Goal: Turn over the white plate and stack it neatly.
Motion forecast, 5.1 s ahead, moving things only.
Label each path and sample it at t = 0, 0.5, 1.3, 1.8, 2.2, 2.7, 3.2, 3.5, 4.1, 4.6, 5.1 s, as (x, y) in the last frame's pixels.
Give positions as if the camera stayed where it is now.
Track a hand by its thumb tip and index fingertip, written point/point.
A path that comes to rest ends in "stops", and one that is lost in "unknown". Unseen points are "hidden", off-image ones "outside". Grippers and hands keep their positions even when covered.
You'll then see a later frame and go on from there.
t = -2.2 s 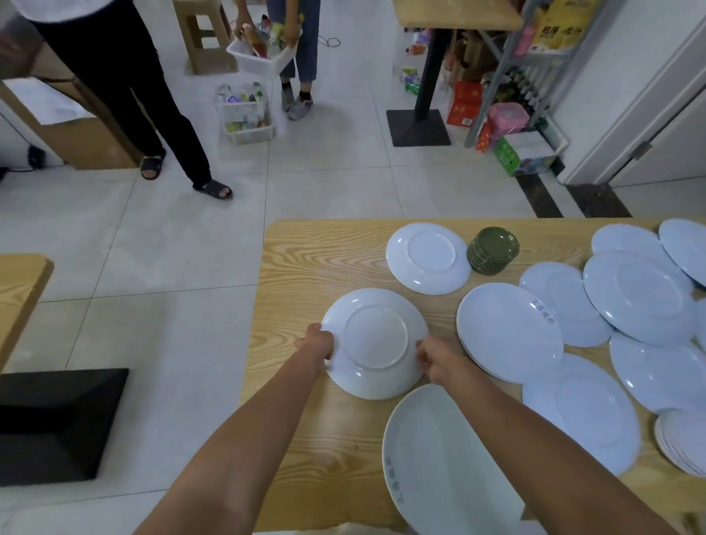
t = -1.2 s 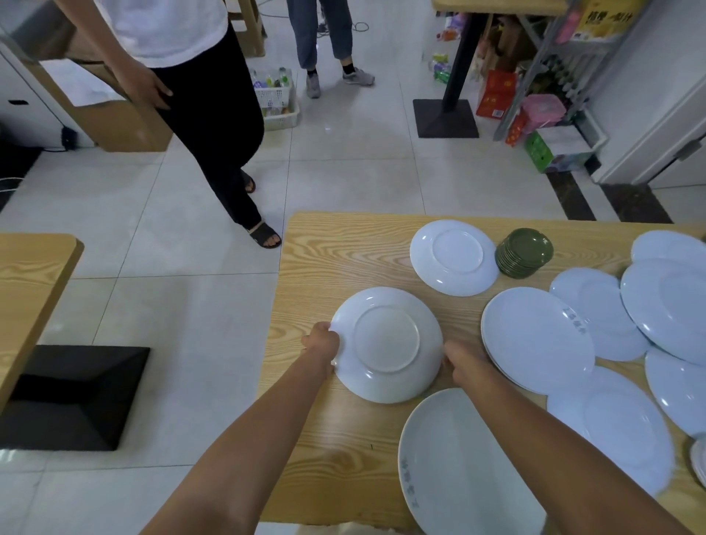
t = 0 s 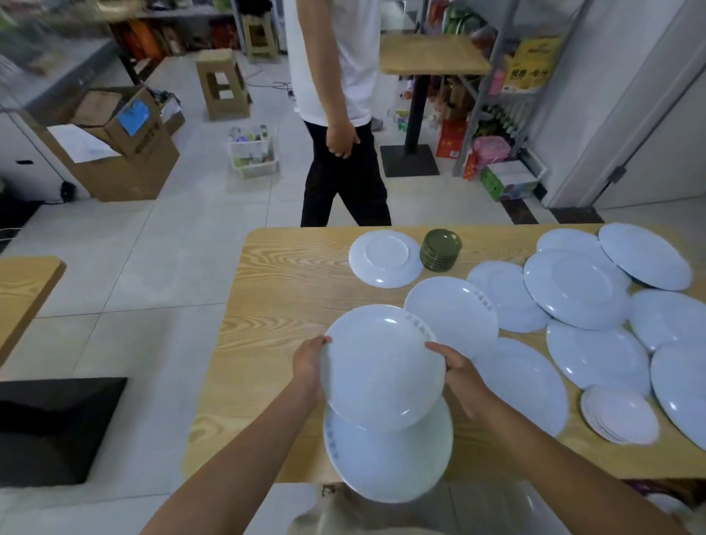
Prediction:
large white plate: (382, 367) (393, 407) stops
large white plate: (576, 289) (576, 289) (576, 289) (576, 289) (576, 289) (575, 289) (577, 288) (586, 288) (597, 280) (452, 347) (380, 397)
left hand: (333, 343)/(334, 345) (341, 370)/(345, 376) (403, 314)/(406, 322) (401, 318)/(410, 315) (404, 306)/(402, 303) (484, 294)/(473, 281) (563, 287)/(556, 282) (565, 282)/(552, 281) (543, 274)/(541, 263) (401, 368)/(409, 358) (323, 421)/(327, 409)
right hand: (436, 369)/(424, 345) (448, 394)/(437, 377) (494, 333)/(486, 332) (488, 337)/(485, 338) (523, 321)/(518, 327) (605, 314)/(608, 316) (616, 300)/(615, 301) (622, 295)/(627, 290) (637, 261)/(645, 255) (499, 333)/(487, 324) (426, 365)/(421, 362)

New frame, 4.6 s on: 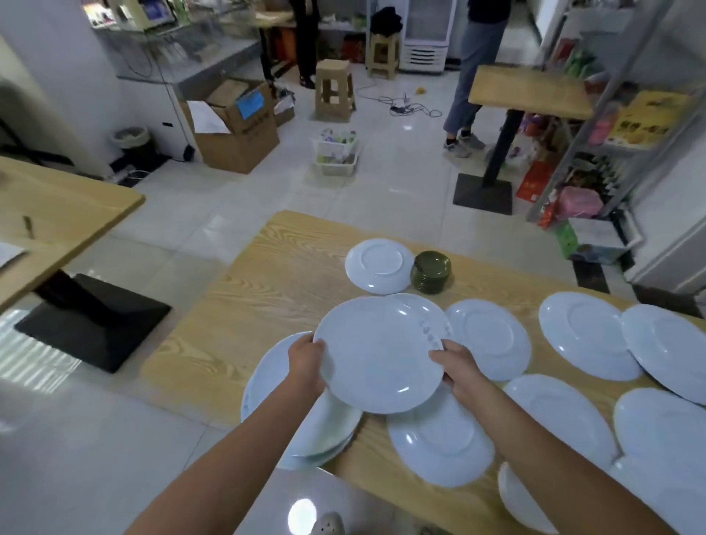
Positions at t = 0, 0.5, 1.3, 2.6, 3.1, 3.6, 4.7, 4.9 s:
large white plate: (379, 354) (305, 375) (306, 377) (295, 383) stops
small white plate: (488, 339) (488, 339) (488, 339) (488, 339) (494, 337) (502, 337) (416, 334) (408, 331)
left hand: (321, 351)/(330, 345) (246, 372)/(256, 365) (250, 363)/(250, 363) (505, 348)/(487, 317) (496, 341)/(472, 309) (500, 337)/(471, 307) (375, 319)/(383, 313) (371, 312)/(377, 315)
right hand: (430, 357)/(421, 346) (352, 362)/(355, 361) (356, 362)/(348, 364) (568, 382)/(562, 375) (542, 349)/(539, 342) (538, 339)/(533, 339) (459, 339)/(450, 332) (443, 333)/(439, 331)

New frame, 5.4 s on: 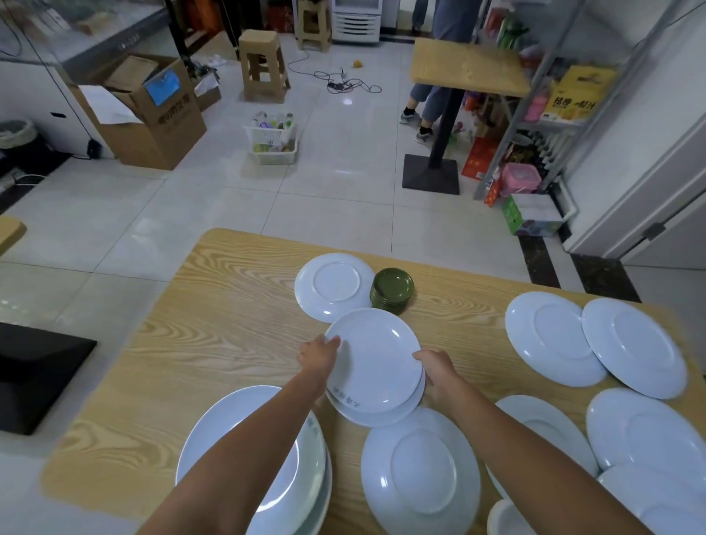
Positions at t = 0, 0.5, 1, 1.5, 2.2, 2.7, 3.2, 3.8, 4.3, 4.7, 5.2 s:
white plate: (420, 474) (420, 474) (421, 476) (417, 489) (414, 445) (406, 387) (367, 339) (366, 351) (370, 359) stops
small white plate: (335, 286) (335, 286) (335, 286) (335, 286) (335, 286) (335, 286) (335, 286) (335, 286) (335, 286) (334, 285) (319, 287)
left hand: (334, 337)/(329, 340) (358, 370)/(330, 354) (393, 468)/(364, 469) (384, 496)/(364, 484) (353, 480)/(361, 479) (345, 408)/(352, 417) (314, 357)/(323, 367) (321, 361)/(314, 368) (298, 326)/(291, 335) (297, 294)/(296, 303) (277, 285)/(273, 292)
right hand: (412, 361)/(407, 357) (452, 390)/(444, 396) (461, 432)/(462, 431) (455, 439)/(449, 437) (474, 446)/(451, 428) (452, 374)/(451, 382) (402, 337)/(408, 330) (410, 346)/(412, 346) (411, 287)/(406, 282) (341, 272)/(340, 265) (339, 274)/(348, 266)

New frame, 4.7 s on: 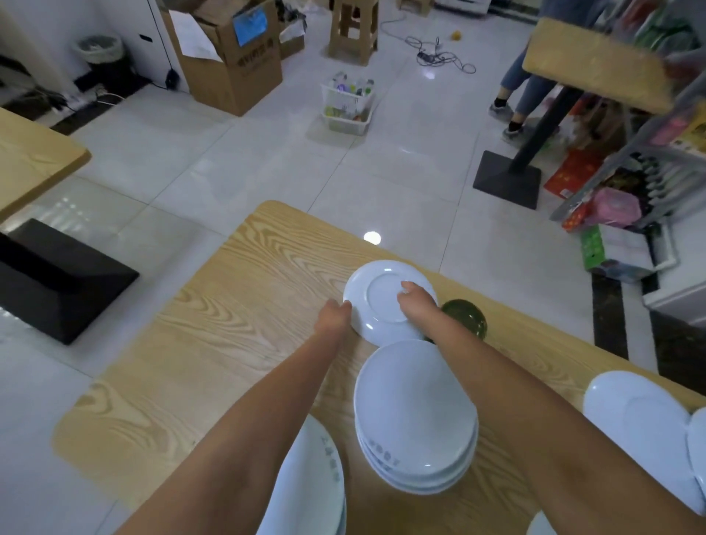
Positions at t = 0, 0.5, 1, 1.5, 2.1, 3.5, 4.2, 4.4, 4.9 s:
small white plate: (389, 302) (370, 297) (351, 303) (353, 300) (414, 413) (430, 426) stops
large white plate: (698, 447) (698, 447) (698, 447) (698, 447) (698, 447) (698, 447) (698, 447) (698, 447) (705, 467)
left hand: (347, 304)/(342, 312) (327, 286)/(319, 290) (306, 291)/(291, 303) (307, 307)/(315, 289) (364, 378)/(369, 375) (509, 380)/(512, 333) outside outside outside
right hand: (403, 292)/(402, 281) (399, 291)/(409, 282) (385, 295)/(389, 293) (398, 300)/(403, 272) (467, 417)/(468, 406) (647, 494)/(659, 480) outside outside outside

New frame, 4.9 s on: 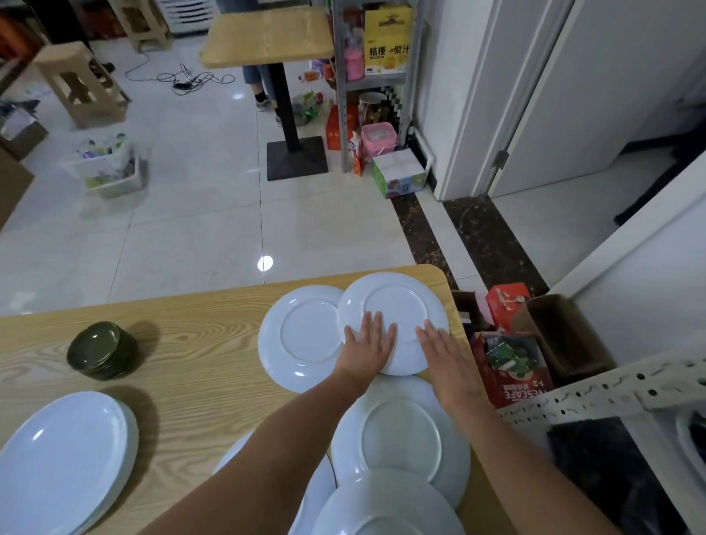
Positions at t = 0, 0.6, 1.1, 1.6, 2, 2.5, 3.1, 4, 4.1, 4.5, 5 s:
large white plate: (393, 322) (388, 284) (228, 364) (25, 507) outside outside outside outside stops
left hand: (364, 369)/(382, 335) (323, 276)/(336, 271) (119, 430)/(128, 420) outside outside outside outside (186, 422)/(176, 374) (226, 413)/(218, 366) (306, 389)/(284, 349) (290, 336)/(269, 339)
right hand: (437, 361)/(423, 319) (437, 285)/(438, 283) (271, 348)/(272, 361) (8, 496)/(21, 514) outside outside outside (280, 406)/(290, 364) (321, 402)/(336, 360) (389, 380)/(412, 353) (353, 339)/(371, 325)

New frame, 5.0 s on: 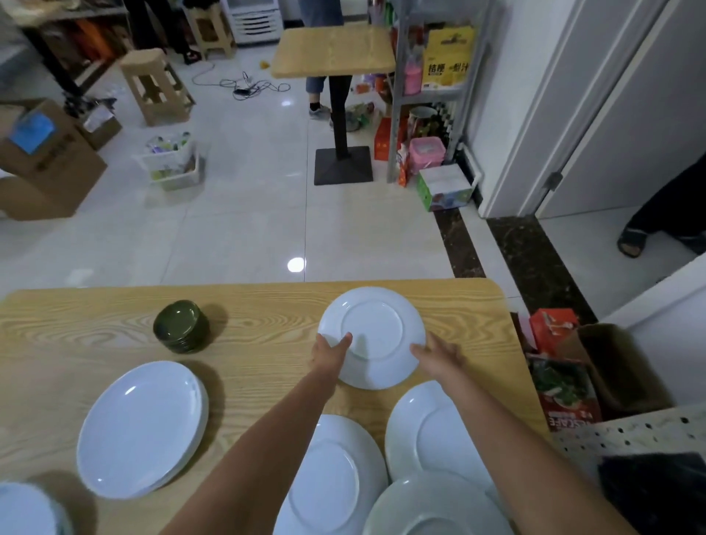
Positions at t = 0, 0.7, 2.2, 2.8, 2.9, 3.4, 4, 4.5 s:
large white plate: (372, 336) (369, 351) (17, 496) (33, 512) (35, 512) outside (11, 526) (11, 526)
left hand: (351, 332)/(328, 334) (331, 343)/(330, 346) outside outside outside outside (157, 432)/(146, 385) (377, 454)/(359, 406)
right hand: (410, 342)/(426, 332) (408, 336)/(415, 337) (39, 455)/(51, 457) (20, 494)/(47, 484) (19, 496)/(43, 485) (26, 476)/(53, 472) (235, 430)/(246, 392) (480, 453)/(505, 462)

